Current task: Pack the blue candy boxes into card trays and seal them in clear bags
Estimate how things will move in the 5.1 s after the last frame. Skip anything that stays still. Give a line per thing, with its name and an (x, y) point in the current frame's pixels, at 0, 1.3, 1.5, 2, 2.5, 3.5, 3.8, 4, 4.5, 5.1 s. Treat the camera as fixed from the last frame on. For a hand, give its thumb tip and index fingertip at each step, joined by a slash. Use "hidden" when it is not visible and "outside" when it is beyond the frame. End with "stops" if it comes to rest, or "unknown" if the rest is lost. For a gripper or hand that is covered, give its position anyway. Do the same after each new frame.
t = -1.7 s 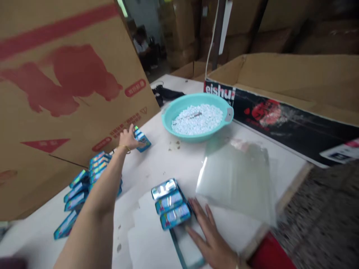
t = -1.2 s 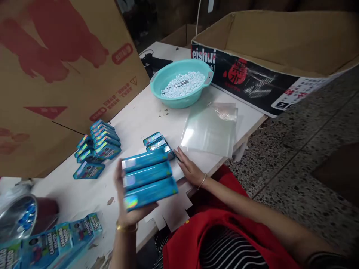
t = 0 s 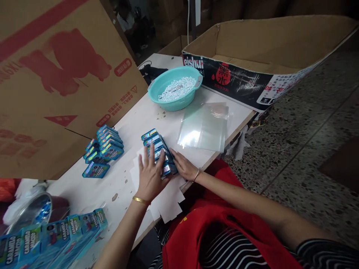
clear plastic bag: (203, 127) (200, 122) (201, 121) (201, 127) (202, 125) (199, 125) (199, 127) (200, 129) (200, 129) (195, 140)
left hand: (171, 173)/(165, 150) (197, 131)/(194, 132) (198, 128)/(197, 130) (198, 144)/(195, 150) (205, 139)/(201, 147) (201, 138)/(200, 144) (198, 141)/(198, 144) (198, 141)/(192, 140) (206, 150)/(205, 144) (173, 153)/(178, 153)
right hand: (174, 162)/(169, 149) (192, 123)/(187, 127) (195, 129)/(189, 128) (198, 158)/(193, 145) (202, 149)/(202, 148) (205, 150)/(202, 140) (210, 140)/(208, 142) (220, 125)/(218, 129) (209, 143)/(208, 145) (201, 139)/(202, 141)

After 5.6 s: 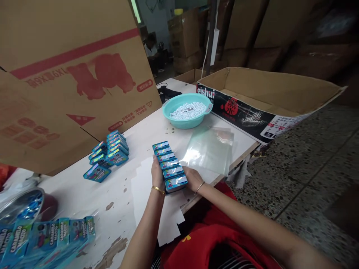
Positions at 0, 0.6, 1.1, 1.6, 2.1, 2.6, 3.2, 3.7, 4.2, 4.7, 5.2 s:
card tray of blue candy boxes: (169, 167) (133, 207) (161, 235) (169, 219) (163, 219) (163, 219) (163, 219) (163, 219) (157, 227) (153, 242) (153, 200)
clear plastic bag: (182, 170) (171, 174) (177, 171) (171, 163) (165, 163) (163, 162) (165, 159) (165, 162) (162, 174) (153, 225) (157, 197)
left hand: (155, 155)/(166, 155) (115, 198)/(128, 192) (157, 216)/(161, 211) (165, 201)/(164, 188) (153, 192)/(152, 180) (153, 179)/(151, 185) (151, 185)/(148, 192) (153, 194)/(151, 201) (149, 208)/(148, 215) outside (187, 228)/(186, 234)
right hand: (180, 175)/(178, 174) (171, 184)/(166, 184) (171, 184)/(171, 188) (173, 175)/(169, 176) (175, 178)/(171, 172) (176, 177)/(178, 179) (175, 184)/(177, 188) (181, 189)/(184, 191) (172, 208)/(175, 208) (182, 246)/(187, 245) (182, 185)/(183, 187)

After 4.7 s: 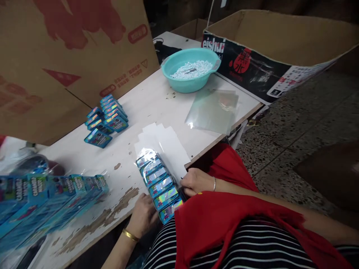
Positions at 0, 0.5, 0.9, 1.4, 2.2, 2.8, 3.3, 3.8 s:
card tray of blue candy boxes: (159, 187) (157, 155) (164, 151) (165, 148) (159, 161) hidden outside outside
clear plastic bag: (156, 178) (159, 154) (164, 152) (165, 149) (160, 156) hidden outside outside
left hand: (161, 205)/(159, 212) (190, 172)/(189, 177) (127, 166)/(137, 162) (145, 166)/(144, 161) (109, 167)/(112, 174) unknown
right hand: (185, 188)/(188, 187) (183, 142)/(184, 144) (187, 143)/(194, 149) (187, 136)/(195, 142) (180, 124)/(185, 128) unknown

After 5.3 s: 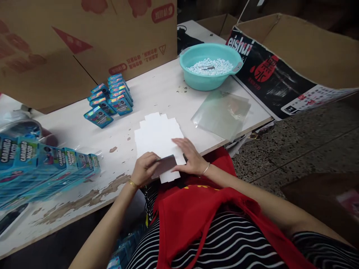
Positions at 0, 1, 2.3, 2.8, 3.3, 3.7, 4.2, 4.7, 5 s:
white and blue folding card tray: (160, 144) (166, 141) (171, 128) (169, 129) (170, 128) (168, 125) (161, 131) (164, 141) (165, 142)
left hand: (160, 161)/(161, 163) (164, 161)/(165, 165) (177, 145)/(180, 136) (181, 160)/(163, 142) unknown
right hand: (171, 171)/(171, 146) (191, 155)/(187, 155) (189, 149)/(182, 143) (184, 149)/(180, 145) (184, 147)/(183, 150) (184, 147)/(180, 146) (183, 131)/(176, 125) (182, 133)/(171, 127) (173, 134)/(173, 129)

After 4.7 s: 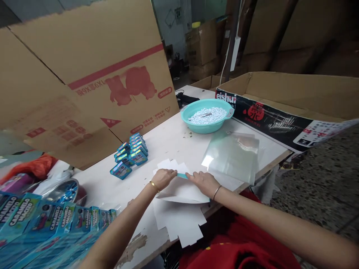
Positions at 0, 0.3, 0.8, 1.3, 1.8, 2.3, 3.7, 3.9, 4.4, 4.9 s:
white and blue folding card tray: (181, 189) (182, 191) (184, 192) (189, 188) (185, 181) (188, 182) (187, 185) (186, 186) (186, 183) (185, 183)
left hand: (172, 175)/(176, 173) (176, 179)/(179, 174) (177, 179)/(179, 178) (177, 174)/(180, 174) (182, 188)/(183, 186) (182, 195)/(183, 193) (178, 177)/(178, 178) (175, 178)/(176, 176) (177, 200)/(189, 199) (179, 205)/(181, 209)
right hand: (198, 180)/(186, 174) (189, 182)/(188, 175) (195, 178)/(191, 180) (194, 171)/(191, 173) (188, 181)/(186, 168) (201, 190)/(200, 191) (193, 170)/(193, 172) (191, 173)/(186, 167) (202, 208)/(198, 201) (196, 198)/(194, 197)

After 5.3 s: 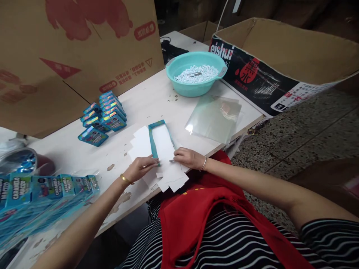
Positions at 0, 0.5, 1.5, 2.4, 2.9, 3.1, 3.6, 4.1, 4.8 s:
white and blue folding card tray: (164, 149) (164, 147) (161, 142) (159, 143) (157, 144) (158, 145) (155, 142) stops
bunch of blue candy boxes: (114, 118) (114, 118) (114, 118) (114, 118) (114, 118) (114, 118) (114, 118) (111, 110) (149, 122)
left hand: (156, 166)/(160, 166) (160, 165)/(160, 167) (167, 156)/(164, 146) (170, 160)/(170, 163) (172, 161)/(171, 160) (146, 141)/(144, 124) (112, 128)/(106, 108) (119, 118)/(99, 95) (152, 131)/(146, 104)
right hand: (177, 160)/(175, 161) (176, 160)/(172, 160) (172, 155)/(170, 144) (174, 159)/(174, 160) (174, 159)/(173, 158) (174, 155)/(174, 158) (159, 156)/(158, 132) (157, 159)/(157, 140) (158, 153)/(165, 147)

